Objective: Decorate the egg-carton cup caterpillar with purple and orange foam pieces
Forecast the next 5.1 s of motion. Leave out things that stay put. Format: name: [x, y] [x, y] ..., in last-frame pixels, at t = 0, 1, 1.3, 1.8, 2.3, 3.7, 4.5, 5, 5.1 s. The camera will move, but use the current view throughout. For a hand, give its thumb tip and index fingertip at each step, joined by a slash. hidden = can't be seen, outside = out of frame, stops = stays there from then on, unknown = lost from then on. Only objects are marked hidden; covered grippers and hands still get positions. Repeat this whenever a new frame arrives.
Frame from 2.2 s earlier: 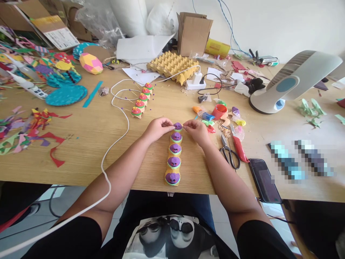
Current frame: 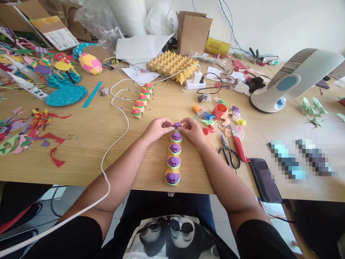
thin blue sculpting tool: [196, 117] [196, 117] [196, 117] [196, 117] hidden [193, 130] [190, 127] [191, 123] [191, 122]
left hand: [176, 128]/[173, 126] [175, 128]/[173, 126] [175, 129]/[173, 126] [173, 125]/[171, 122] [173, 124]/[172, 122] [173, 129]/[173, 121] [174, 120]/[176, 119] [171, 120]/[172, 117] [171, 121]/[172, 117]
right hand: [177, 128]/[181, 123] [178, 127]/[178, 124] [179, 127]/[179, 123] [202, 116]/[201, 117] [193, 125]/[191, 125] [191, 119]/[194, 118] [189, 119]/[189, 118] [197, 113]/[196, 113] [193, 115]/[192, 116]

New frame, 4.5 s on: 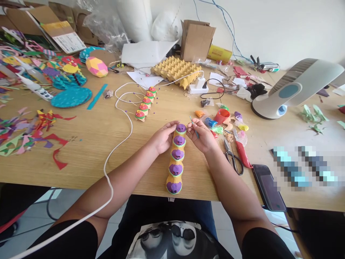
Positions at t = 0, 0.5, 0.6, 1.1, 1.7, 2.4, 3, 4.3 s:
thin blue sculpting tool: [196, 132] [197, 129] [197, 128] [198, 125] stops
right hand: [193, 124]/[193, 123] [201, 119]/[199, 118] [197, 120]/[196, 121] [189, 127]/[190, 128] [188, 128]/[187, 129] stops

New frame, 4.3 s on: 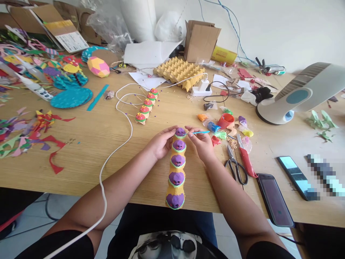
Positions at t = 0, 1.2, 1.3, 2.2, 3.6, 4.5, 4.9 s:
left hand: [177, 131]/[179, 128] [177, 132]/[178, 128] [177, 131]/[179, 127] [177, 132]/[179, 128] [175, 128]/[177, 125] [173, 124]/[178, 123] [169, 123]/[173, 122]
right hand: [189, 133]/[189, 134] [184, 136]/[184, 136] [184, 136]/[184, 136] [184, 136]/[184, 136] [197, 129]/[197, 132] [198, 129]/[199, 130] [195, 128]/[196, 130]

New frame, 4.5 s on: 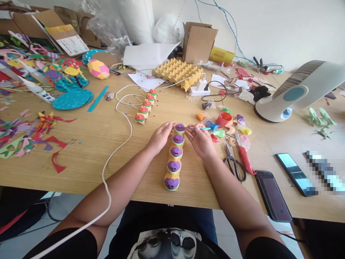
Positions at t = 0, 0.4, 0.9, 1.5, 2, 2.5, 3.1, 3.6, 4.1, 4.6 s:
purple and yellow egg-carton caterpillar: [176, 155] [176, 146] stops
thin blue sculpting tool: [199, 129] [201, 128] hidden hidden hidden hidden hidden [198, 141] stops
small bag of orange foam clay: [201, 116] [201, 116] [201, 116] [201, 116] [201, 116] [201, 116] [201, 116] [201, 116] [207, 105] [204, 133]
left hand: [171, 123]/[176, 122] [168, 122]/[172, 122] [171, 123]/[173, 122] [172, 124]/[173, 122] [172, 126]/[172, 125] [170, 123]/[171, 122] [169, 124]/[170, 121] [169, 124]/[171, 121] [169, 124]/[170, 121] [176, 129]/[178, 124]
right hand: [196, 127]/[197, 129] [193, 126]/[194, 129] [199, 137]/[191, 132] [192, 144]/[191, 133] [191, 144]/[184, 145] [191, 142]/[184, 135] [192, 138]/[186, 134] [201, 125]/[201, 117] [204, 113]/[199, 111] [210, 133]/[210, 131]

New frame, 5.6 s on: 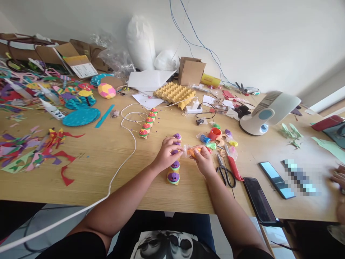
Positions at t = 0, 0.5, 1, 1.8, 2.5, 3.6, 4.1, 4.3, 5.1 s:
small bag of orange foam clay: [191, 152] [192, 152] [192, 153] [187, 149] [183, 149] [190, 156] [189, 158] stops
left hand: [182, 151]/[184, 151] [183, 153]/[183, 154] [181, 153]/[181, 155] [185, 157]/[187, 157] [181, 154]/[181, 156] [182, 153]/[186, 152] [185, 156]/[186, 155] [184, 155]/[186, 155] [182, 153]/[183, 154]
right hand: [195, 150]/[195, 149] [193, 151]/[193, 149] [194, 152]/[193, 151] [185, 157]/[189, 164] [183, 161]/[187, 152] [188, 158]/[187, 145] [188, 159]/[186, 146] [186, 160]/[184, 147] [185, 161]/[183, 148]

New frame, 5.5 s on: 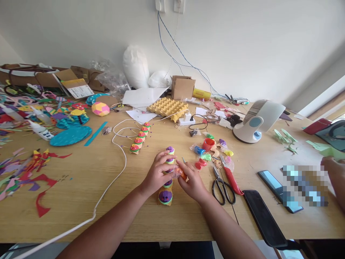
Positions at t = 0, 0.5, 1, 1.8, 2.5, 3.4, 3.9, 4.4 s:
small bag of orange foam clay: [181, 173] [183, 172] [185, 166] [185, 169] [182, 172] [200, 162] [179, 174] [181, 174]
small pinch of orange foam clay: hidden hidden [176, 170] [174, 164] hidden [170, 159] hidden hidden
left hand: [177, 170]/[179, 168] [171, 165]/[172, 166] [177, 170]/[175, 158] [171, 164]/[176, 162] [178, 171]/[177, 174] [170, 161]/[174, 154] [177, 168]/[177, 163] [177, 168]/[177, 171]
right hand: [179, 175]/[176, 160] [181, 173]/[179, 158] [182, 169]/[183, 157] [186, 167]/[183, 167] [181, 170]/[180, 174] [199, 156]/[197, 155] [182, 168]/[180, 169] [183, 169]/[183, 171]

